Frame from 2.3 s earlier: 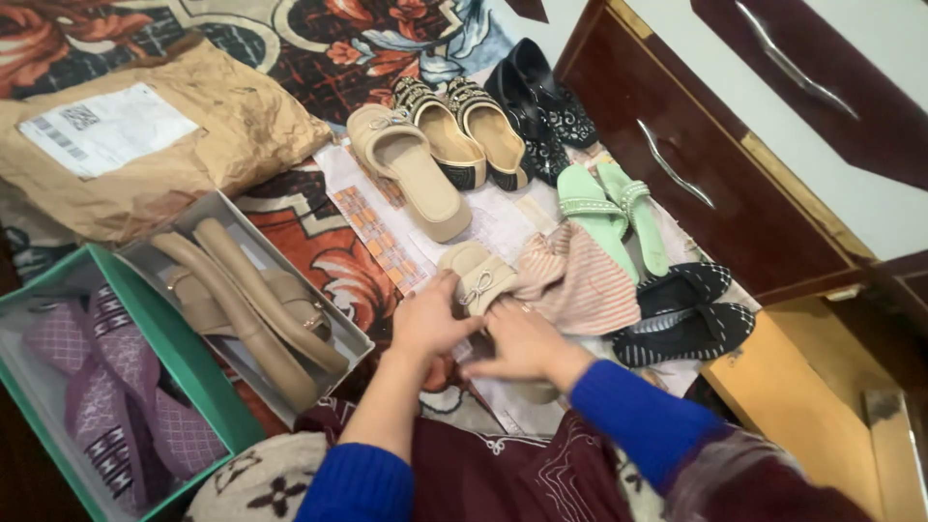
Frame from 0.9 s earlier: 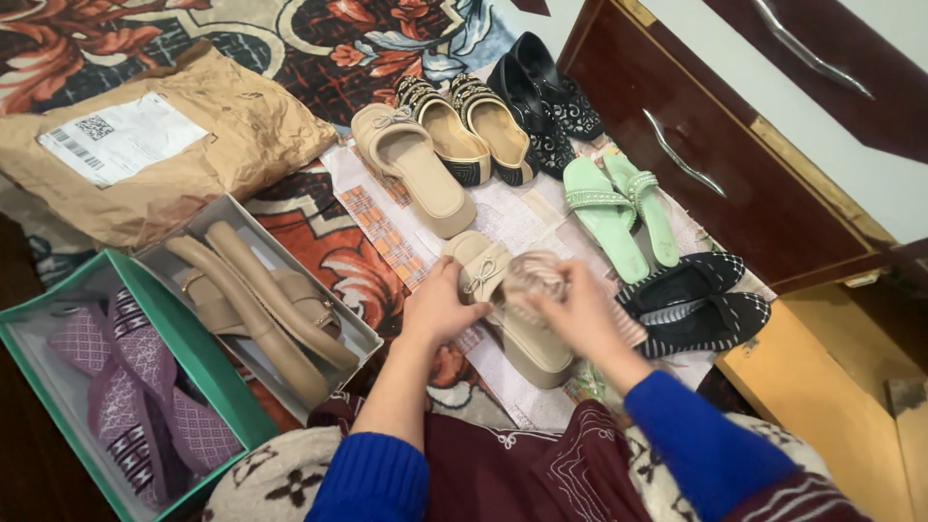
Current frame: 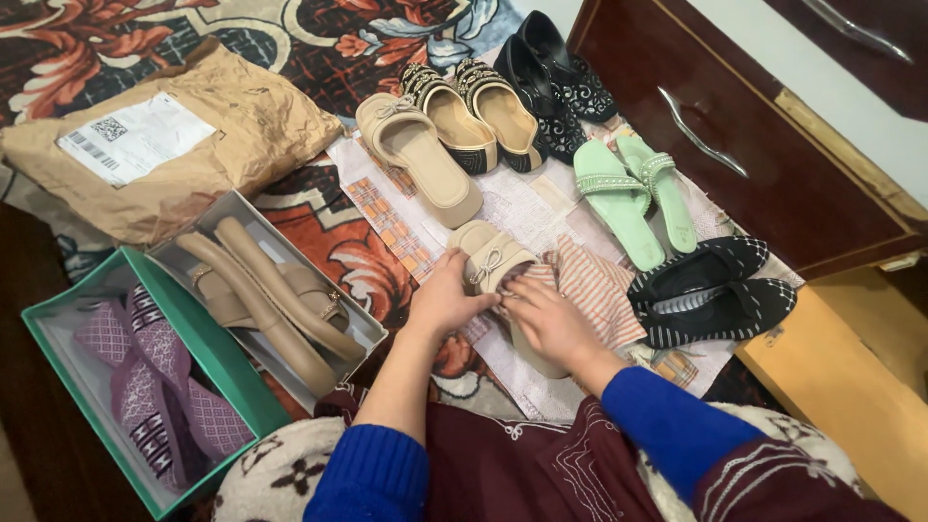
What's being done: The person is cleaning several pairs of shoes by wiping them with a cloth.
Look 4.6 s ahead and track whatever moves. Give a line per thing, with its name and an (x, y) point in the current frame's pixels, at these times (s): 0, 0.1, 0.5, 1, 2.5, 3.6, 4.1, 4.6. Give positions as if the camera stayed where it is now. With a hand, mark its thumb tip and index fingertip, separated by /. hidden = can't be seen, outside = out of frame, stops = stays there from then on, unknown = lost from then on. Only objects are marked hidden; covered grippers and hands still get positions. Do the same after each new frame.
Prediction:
beige wedge slide sandal with bow: (510, 296) (512, 295) (510, 296) (507, 295) (473, 278) (473, 278) (498, 288) (502, 292)
pink and white striped cloth: (589, 290) (590, 288) (589, 290) (586, 278) (586, 322) (552, 334) (587, 281) (586, 282)
left hand: (497, 302)/(468, 259) (498, 301)/(468, 259) (498, 301)/(468, 257) (497, 302)/(465, 259) (593, 322)/(604, 251) (567, 290)/(555, 263) (502, 295)/(464, 251) (498, 294)/(467, 253)
right hand: (515, 316)/(504, 302) (506, 324)/(501, 302) (515, 315)/(503, 299) (499, 304)/(507, 308) (536, 218)/(550, 224) (534, 319)/(531, 297) (506, 299)/(505, 295) (504, 298)/(506, 299)

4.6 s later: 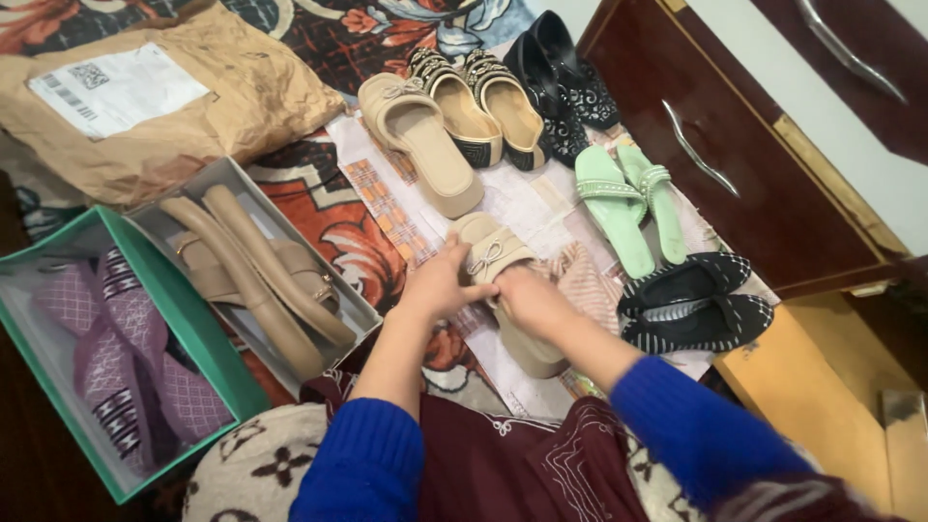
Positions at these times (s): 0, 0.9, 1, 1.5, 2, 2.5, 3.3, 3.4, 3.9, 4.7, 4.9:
beige wedge slide sandal with bow: (510, 290) (512, 294) (513, 294) (518, 292) (517, 296) (495, 286) (486, 284) (487, 283) (493, 280) (487, 283) (483, 283)
pink and white striped cloth: (583, 287) (580, 298) (582, 298) (579, 292) (593, 313) (576, 312) (568, 328) stops
left hand: (498, 292)/(468, 249) (495, 289)/(467, 251) (495, 288)/(468, 250) (504, 289)/(474, 245) (488, 284)/(458, 240) (478, 264)/(496, 247) (470, 323)/(461, 270) (473, 325)/(460, 270) (525, 326)/(480, 244) (514, 319)/(479, 251) (514, 318)/(478, 248)
right hand: (501, 297)/(501, 297) (540, 347)/(510, 315) (559, 356)/(524, 329) (544, 331)/(521, 326) (594, 311)/(593, 298) (574, 267)/(574, 245) (536, 291)/(525, 278) (548, 295)/(537, 283) (539, 278)/(532, 264) (548, 274)/(535, 265) (541, 292)/(531, 287)

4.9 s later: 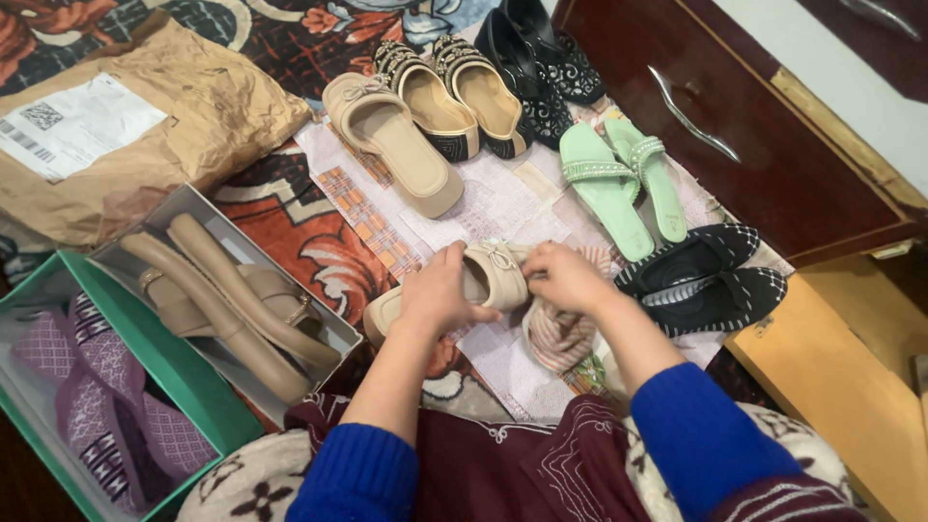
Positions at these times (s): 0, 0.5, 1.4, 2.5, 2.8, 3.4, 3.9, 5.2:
beige wedge slide sandal with bow: (458, 290) (463, 290) (462, 287) (487, 268) (483, 272) stops
pink and white striped cloth: (560, 322) (563, 326) (562, 323) (551, 280) (567, 291) (538, 297) (529, 289) (537, 284)
left hand: (503, 318)/(462, 247) (502, 319)/(463, 248) (461, 323)/(439, 271) (500, 304)/(463, 276) (496, 304)/(461, 276) (496, 344)/(450, 274) stops
right hand: (534, 285)/(524, 281) (544, 287)/(538, 288) (541, 294)/(542, 289) (566, 211)/(571, 188) (514, 264)/(517, 233) (512, 247)/(521, 211) (532, 230)/(530, 217) (533, 231)/(535, 194)

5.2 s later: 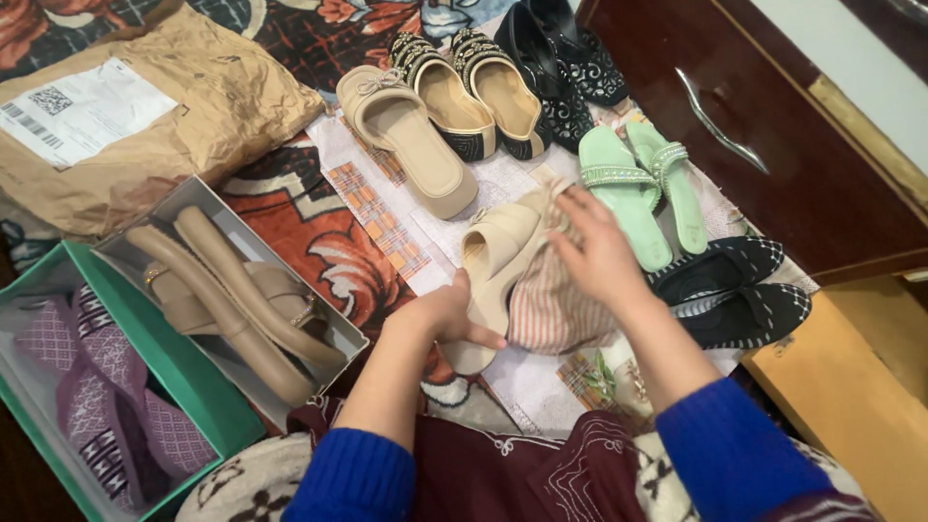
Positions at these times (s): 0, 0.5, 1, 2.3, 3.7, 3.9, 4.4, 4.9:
beige wedge slide sandal with bow: (493, 278) (499, 276) (501, 268) (495, 267) (465, 276) stops
pink and white striped cloth: (554, 294) (551, 320) (584, 307) (570, 320) (608, 301) (610, 296) (601, 307) (594, 309)
left hand: (505, 354)/(461, 277) (509, 353)/(462, 278) (505, 353)/(464, 274) (519, 344)/(479, 273) (467, 308)/(453, 248) stops
right hand: (552, 239)/(556, 201) (538, 271)/(528, 251) (472, 329)/(485, 291) (501, 319)/(485, 311) (542, 288)/(530, 280) (535, 258)/(526, 251) (532, 254)/(524, 247) (542, 261)/(530, 254)

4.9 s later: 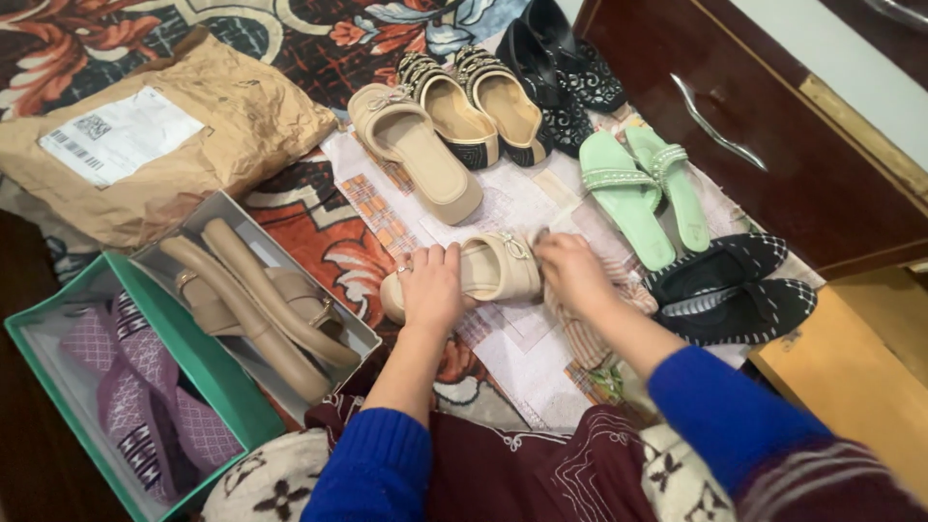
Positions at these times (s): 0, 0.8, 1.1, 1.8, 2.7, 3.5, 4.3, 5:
beige wedge slide sandal with bow: (470, 274) (483, 290) (525, 274) (511, 266) stops
pink and white striped cloth: (594, 307) (625, 308) (635, 306) (609, 342) (558, 324) (570, 306) (578, 306) (581, 309)
left hand: (468, 303)/(454, 247) (536, 263)/(498, 272) (560, 312)/(521, 278) (494, 305)/(485, 276) stops
right hand: (542, 262)/(530, 256) (629, 259)/(609, 239) (630, 261)/(609, 233) (515, 324)/(515, 287) (509, 228)/(505, 222) (515, 253)/(500, 241) (516, 272)/(499, 242) (501, 237)/(498, 220)

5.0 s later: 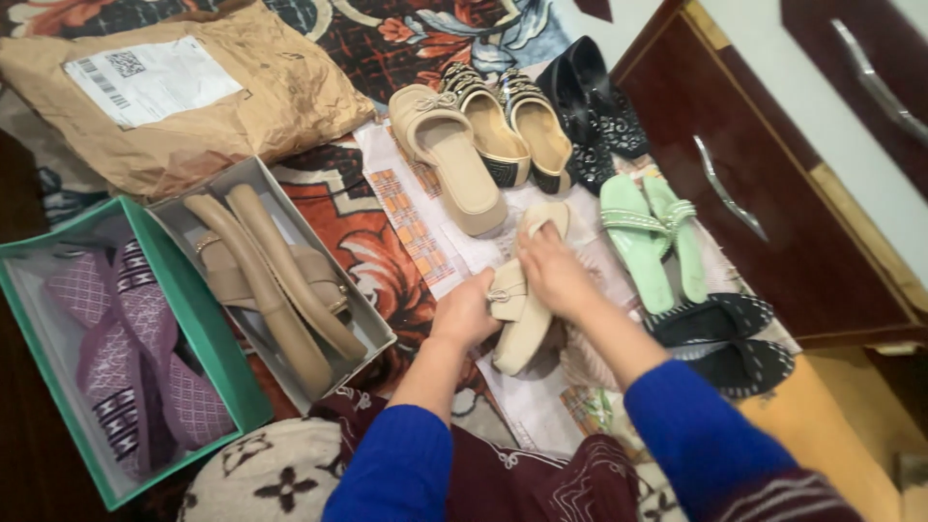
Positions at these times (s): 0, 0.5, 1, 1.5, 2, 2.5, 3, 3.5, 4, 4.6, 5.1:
beige wedge slide sandal with bow: (525, 287) (528, 288) (526, 288) (528, 288) (530, 290) (533, 294) (604, 271) (600, 296) (567, 293) (536, 286) (543, 290)
pink and white striped cloth: (586, 336) (588, 343) (592, 345) (590, 337) (584, 321) (595, 333) (605, 318) (596, 355) (616, 279) (614, 266) (607, 270)
left hand: (502, 321)/(496, 293) (502, 319)/(496, 293) (503, 318)/(495, 292) (505, 317)/(495, 292) (507, 317)/(497, 292) (538, 280)/(514, 284) (583, 311)/(553, 292) (612, 351)/(599, 244) (599, 372)/(592, 245) (572, 361)/(556, 274) (574, 366)/(559, 280)
right hand: (521, 254)/(517, 238) (516, 264)/(519, 236) (516, 282)/(527, 252) (505, 250)/(520, 221) (506, 280)/(530, 248) (645, 291)/(632, 268) (662, 256)/(649, 248) (657, 241)/(648, 231) (587, 320)/(584, 296) (562, 329)/(552, 312) (568, 327)/(555, 306)

